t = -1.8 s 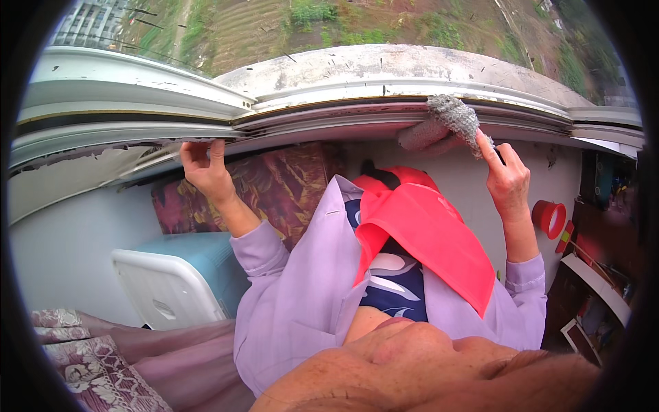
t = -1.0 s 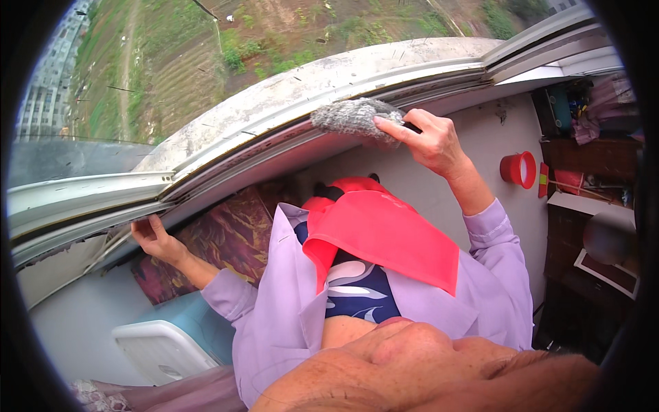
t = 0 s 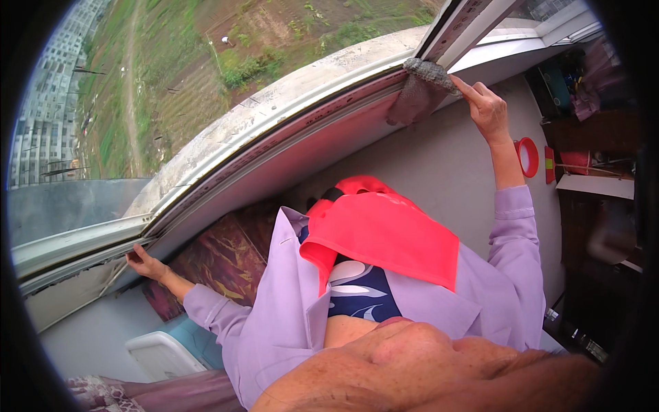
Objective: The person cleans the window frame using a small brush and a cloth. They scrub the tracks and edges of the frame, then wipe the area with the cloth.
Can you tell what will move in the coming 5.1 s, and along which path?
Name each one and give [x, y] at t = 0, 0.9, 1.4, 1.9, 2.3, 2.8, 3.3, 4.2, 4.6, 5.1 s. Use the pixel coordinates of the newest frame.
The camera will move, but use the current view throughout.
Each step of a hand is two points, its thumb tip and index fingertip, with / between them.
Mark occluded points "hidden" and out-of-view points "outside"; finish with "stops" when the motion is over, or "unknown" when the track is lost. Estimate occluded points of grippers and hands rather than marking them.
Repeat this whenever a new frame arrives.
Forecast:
gray cleaning cloth: [424, 82] [429, 90] [423, 96] [431, 94] [406, 132] [249, 171] [170, 230] [212, 193] [171, 229] [221, 187]
small black-handled brush: hidden hidden hidden [454, 133] [438, 157] [292, 161] [184, 208] hidden hidden hidden
left hand: [133, 245]/[128, 246] [132, 248]/[126, 250] [131, 248]/[126, 250] [131, 249]/[127, 250] [133, 248]/[129, 250] [140, 240]/[132, 243] [146, 230]/[135, 239] stops
right hand: [467, 92]/[453, 75] [462, 116]/[455, 95] [457, 117]/[454, 95] [452, 122]/[445, 113] [445, 144]/[428, 146] [306, 162]/[271, 162] [201, 209]/[171, 221] [259, 179]/[212, 185] [195, 208]/[162, 214] [278, 166]/[229, 170]

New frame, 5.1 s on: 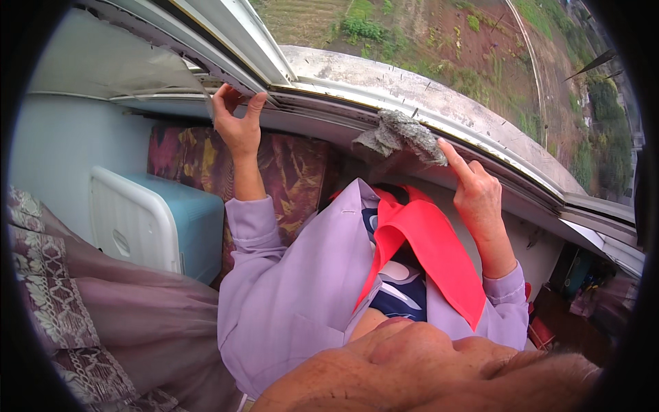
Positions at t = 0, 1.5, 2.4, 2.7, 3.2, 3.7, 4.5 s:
gray cleaning cloth: [404, 137] [537, 242] [536, 240] [537, 237] [563, 234] [569, 219] [555, 218]
sliding window panel with peeling film: [170, 43] [170, 43] [170, 43] [170, 43] [170, 43] [170, 43] [197, 56]
left hand: [263, 92]/[233, 84] [503, 203]/[510, 204] [548, 207]/[558, 199] [549, 231]/[560, 226] [512, 166]/[527, 167] [241, 105]/[222, 103] [262, 73]/[219, 75]
right hand: [465, 177]/[441, 142] [532, 270]/[542, 261] [525, 268]/[535, 260] [525, 266]/[533, 257] [550, 253]/[544, 255] [568, 237]/[559, 243] [585, 227]/[581, 220]

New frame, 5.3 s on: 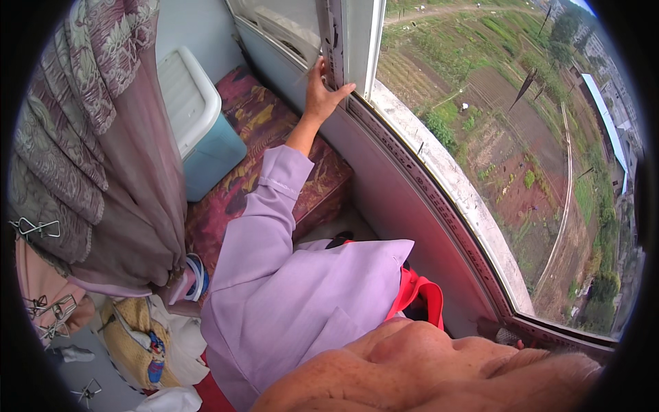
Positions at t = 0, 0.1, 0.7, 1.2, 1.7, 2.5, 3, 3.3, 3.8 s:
gray cleaning cloth: [507, 337] [508, 337] hidden hidden [536, 348] [507, 290] [469, 194] [446, 159] [411, 107]
small black-handled brush: hidden hidden hidden hidden [517, 346] [499, 303] [463, 220] [449, 189] [413, 143]
sliding window sash with printed tape: [561, 338] [561, 338] [561, 338] [561, 338] [573, 334] [568, 264] [506, 114] [472, 71] [394, 56]
sliding window panel with peeling film: [327, 39] [323, 37] [305, 27] [300, 23] [301, 30] [272, 30] stops
left hand: [354, 86]/[325, 59] [353, 85]/[326, 56] [344, 72]/[339, 54] [344, 72]/[337, 53] [339, 70]/[321, 50] [322, 99]/[322, 95] [352, 133]/[354, 130] [356, 142]/[358, 139] [367, 137]/[372, 134]
right hand: [532, 354]/[530, 348] [532, 354]/[532, 347] [534, 356]/[534, 348] [535, 356]/[535, 349] [534, 347]/[533, 342] [520, 299]/[519, 284] [485, 214]/[481, 198] [465, 173]/[458, 157] [424, 116]/[411, 113]

